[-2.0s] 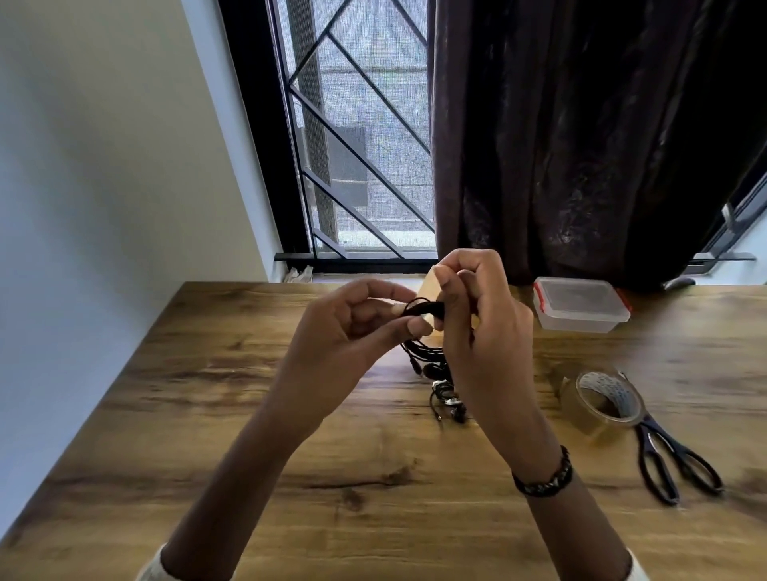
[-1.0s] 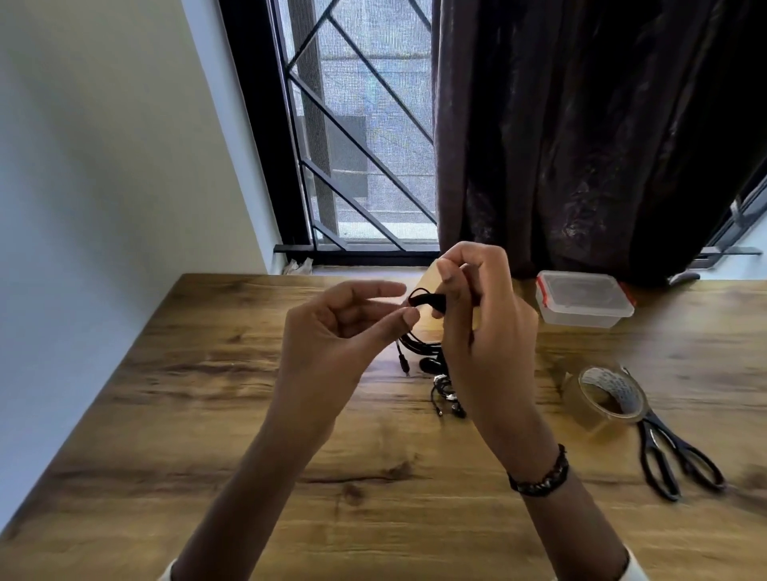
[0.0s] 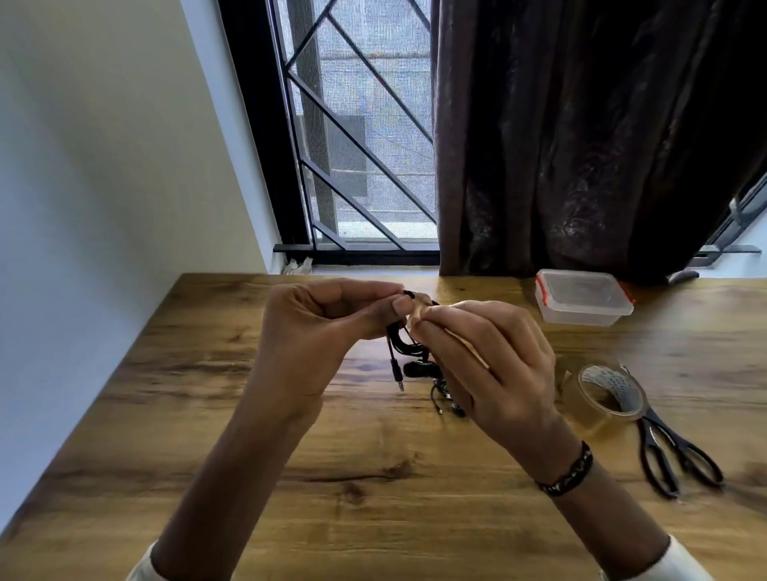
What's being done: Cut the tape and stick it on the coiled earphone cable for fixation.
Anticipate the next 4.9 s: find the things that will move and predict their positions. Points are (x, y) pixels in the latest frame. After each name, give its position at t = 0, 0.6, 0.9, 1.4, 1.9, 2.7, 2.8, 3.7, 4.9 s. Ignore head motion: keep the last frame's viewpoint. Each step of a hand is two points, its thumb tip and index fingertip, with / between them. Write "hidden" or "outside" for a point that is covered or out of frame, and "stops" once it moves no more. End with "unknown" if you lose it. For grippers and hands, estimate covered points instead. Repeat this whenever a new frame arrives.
coiled black earphones: (415, 332) (426, 313) (421, 317) (419, 310) (411, 277) (423, 297) (425, 302) (433, 331) (422, 329)
piece of brown tape: (418, 309) (430, 293) (432, 279) (426, 277) (423, 241) (433, 255) (437, 259) (448, 292) (423, 294)
left hand: (408, 311)/(404, 285) (413, 291)/(411, 267) (421, 291)/(414, 263) (414, 286)/(414, 259) (407, 251)/(409, 222) (425, 284)/(420, 244) (435, 287)/(422, 248) (444, 329)/(442, 294) (414, 311)/(413, 285)
right hand: (422, 326)/(417, 308) (449, 290)/(491, 257) (438, 285)/(444, 281) (437, 288)/(440, 282) (435, 267)/(431, 246) (440, 260)/(447, 236) (445, 256)/(451, 243) (452, 283)/(481, 275) (435, 298)/(438, 275)

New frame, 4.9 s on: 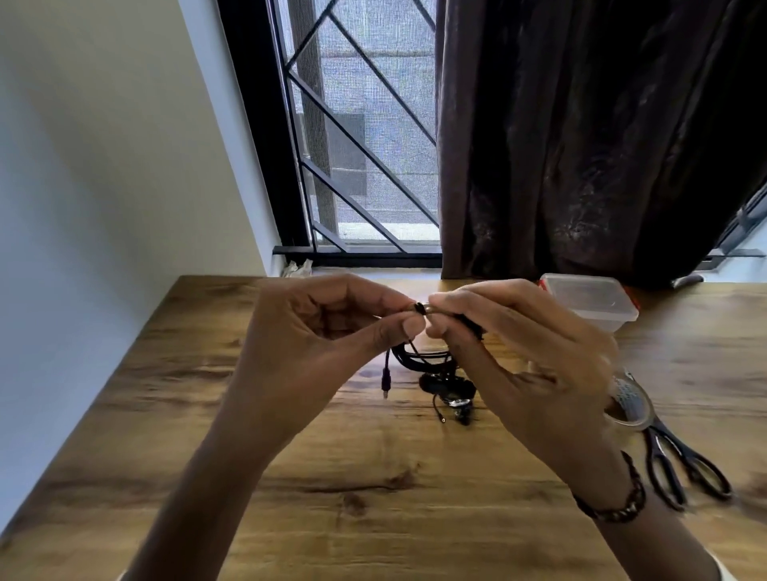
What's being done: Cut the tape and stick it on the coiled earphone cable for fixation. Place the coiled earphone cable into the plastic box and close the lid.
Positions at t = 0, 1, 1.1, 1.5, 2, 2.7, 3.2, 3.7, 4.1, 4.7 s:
coiled black earphones: (430, 347) (431, 351) (431, 351) (430, 338) (420, 351) (423, 356) (422, 382) (405, 385) (402, 389) (392, 389)
piece of brown tape: (431, 310) (429, 315) (425, 319) (425, 320) (419, 323) (423, 324) (419, 354) (406, 368) stops
left hand: (422, 330)/(422, 302) (403, 312)/(426, 307) (401, 313)/(423, 314) (387, 303)/(393, 296) (405, 332)/(425, 339) (414, 336)/(418, 323) (415, 378)/(416, 362) (399, 380)/(393, 371) (395, 376)/(392, 369) (466, 331)/(465, 328)
right hand: (443, 314)/(447, 290) (435, 326)/(431, 304) (432, 331)/(429, 299) (438, 343)/(453, 299) (458, 305)/(450, 278) (434, 336)/(423, 318) (433, 355)/(424, 349) (415, 370)/(414, 365) (412, 368)/(411, 367) (498, 342)/(488, 339)

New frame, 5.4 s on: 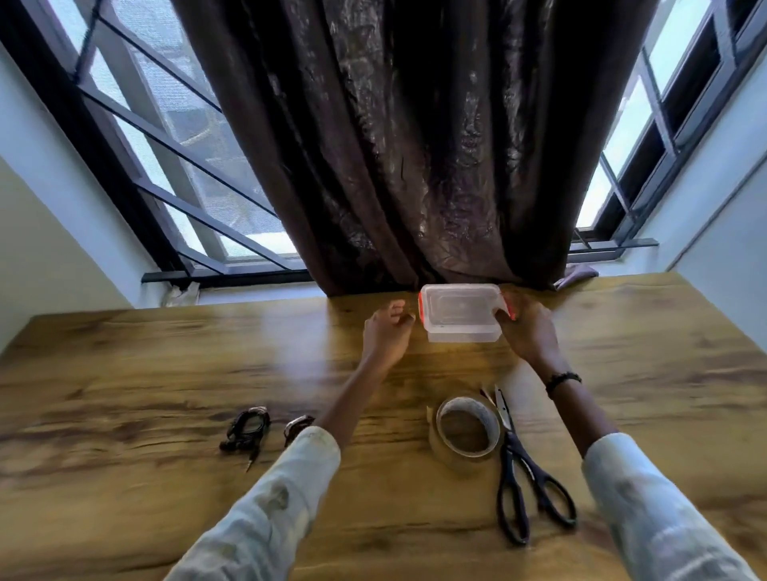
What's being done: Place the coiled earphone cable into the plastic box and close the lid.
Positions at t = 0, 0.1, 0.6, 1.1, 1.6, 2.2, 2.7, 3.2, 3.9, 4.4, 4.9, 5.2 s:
clear plastic box with red latches: (464, 319) (464, 317) (461, 317) (414, 343) (341, 555) (329, 570) (333, 565) (335, 564) (330, 570) (320, 557) (282, 536) (282, 536)
clear plastic lid: (464, 307) (464, 307) (461, 308) (413, 333) (340, 548) (331, 561) (335, 558) (339, 556) (334, 564) (399, 529) (448, 553) (413, 547)
left hand: (413, 312)/(402, 300) (417, 310)/(401, 296) (426, 313)/(427, 313) (363, 345)/(365, 334) outside/(259, 553) outside/(249, 550) (255, 576)/(256, 548) (263, 576)/(273, 568) (274, 570)/(277, 563) (251, 560)/(252, 551) (186, 533)/(186, 510) outside
right hand: (497, 311)/(502, 298) (498, 308)/(503, 298) (502, 313)/(498, 300) (466, 338)/(463, 311) (404, 557)/(414, 499) (397, 564)/(403, 529) (418, 548)/(412, 519) outside/(359, 510) outside/(286, 497) (396, 551)/(381, 450) (474, 506)/(433, 502) (442, 514)/(432, 497)

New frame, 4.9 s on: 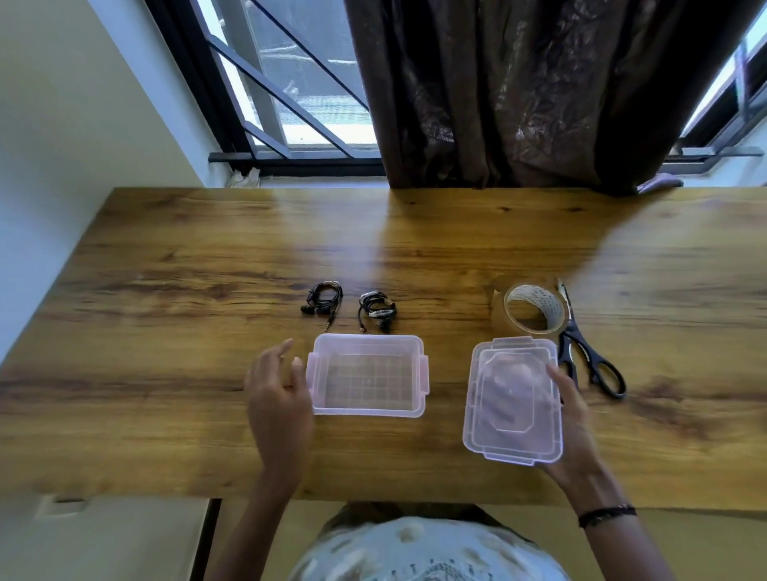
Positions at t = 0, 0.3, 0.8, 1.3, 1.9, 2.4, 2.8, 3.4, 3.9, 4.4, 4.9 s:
coiled black and silver earphones: (378, 310) (378, 310) (378, 310) (378, 310) (377, 311) (357, 288) (346, 362) (348, 369) (345, 371) (339, 365) (339, 365)
clear plastic lid: (513, 400) (481, 394) (475, 391) stops
left hand: (293, 360)/(289, 345) (474, 460)/(481, 431) (459, 466)/(466, 435) (362, 308)/(369, 303) (374, 298)/(375, 288) (359, 278)/(365, 266) (341, 349)/(350, 341) (337, 361)/(342, 362) (325, 383)/(338, 373) (313, 287)/(311, 276) (322, 285)/(323, 281)
right hand: (542, 366)/(501, 362) (506, 375)/(496, 362) (510, 371)/(506, 360) (423, 300)/(420, 292) (389, 300)/(391, 299) (374, 283)/(379, 270) (360, 356)/(362, 347) (355, 360)/(355, 355) (360, 364)/(359, 365) (347, 285)/(351, 287) (343, 291)/(344, 287)

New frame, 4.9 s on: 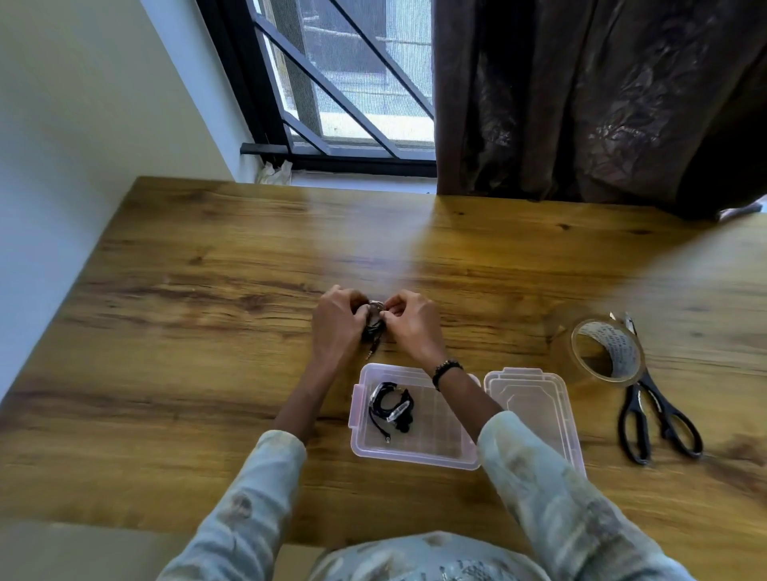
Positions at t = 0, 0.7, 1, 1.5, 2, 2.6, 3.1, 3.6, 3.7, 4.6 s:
coiled black earphones: (373, 322) (444, 418) (447, 424) (449, 415) (448, 421) (464, 436) (464, 436) (464, 436) (464, 436) hidden
clear plastic lid: (535, 425) (535, 425) (535, 425) (535, 425) (535, 425) (535, 425) (548, 443) (476, 371) (450, 381) (421, 406)
piece of brown tape: (376, 304) (447, 392) (445, 400) (449, 391) (452, 394) (457, 398) (457, 398) (457, 398) hidden hidden
left hand: (366, 305)/(366, 299) (442, 381)/(438, 376) (432, 398)/(431, 395) (426, 399)/(435, 388) (429, 410)/(442, 394) (582, 480)/(557, 439) (583, 453)/(575, 420) (414, 340)/(443, 332) (394, 348)/(421, 348) (371, 374)/(362, 348)
right hand: (387, 312)/(387, 307) (452, 394)/(453, 382) (451, 402)/(455, 398) (451, 395)/(453, 389) (454, 404)/(450, 399) (566, 419)/(571, 398) (581, 421)/(578, 399) (498, 404)/(493, 369) (449, 428)/(436, 394) (407, 462)/(383, 438)

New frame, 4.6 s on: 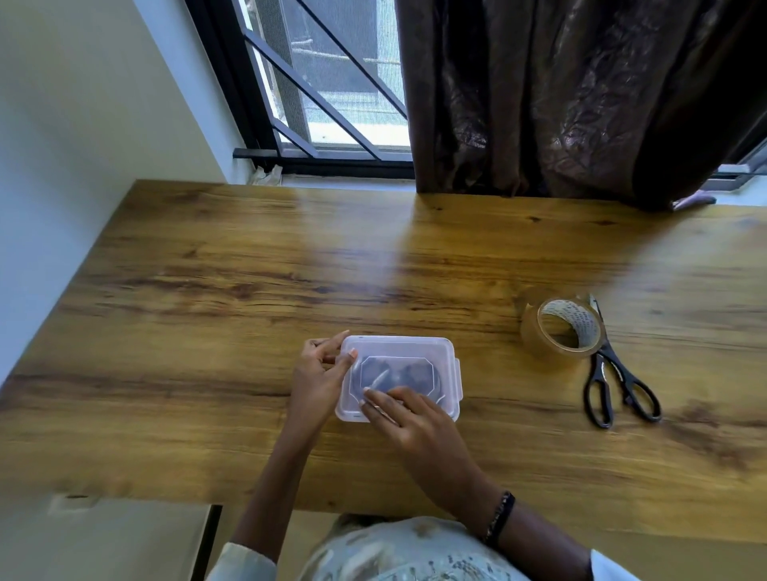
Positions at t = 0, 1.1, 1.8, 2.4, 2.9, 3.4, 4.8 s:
left hand: (351, 348)/(343, 326) (350, 369)/(350, 363) (411, 377)/(384, 332) (443, 386)/(423, 335) (444, 386)/(423, 336) (442, 387)/(423, 339) (346, 372)/(333, 357)
right hand: (384, 424)/(362, 404) (453, 371)/(450, 368) (464, 378)/(465, 353) (460, 372)/(448, 358) (460, 376)/(458, 365) (447, 374)/(452, 367) (378, 416)/(385, 355)

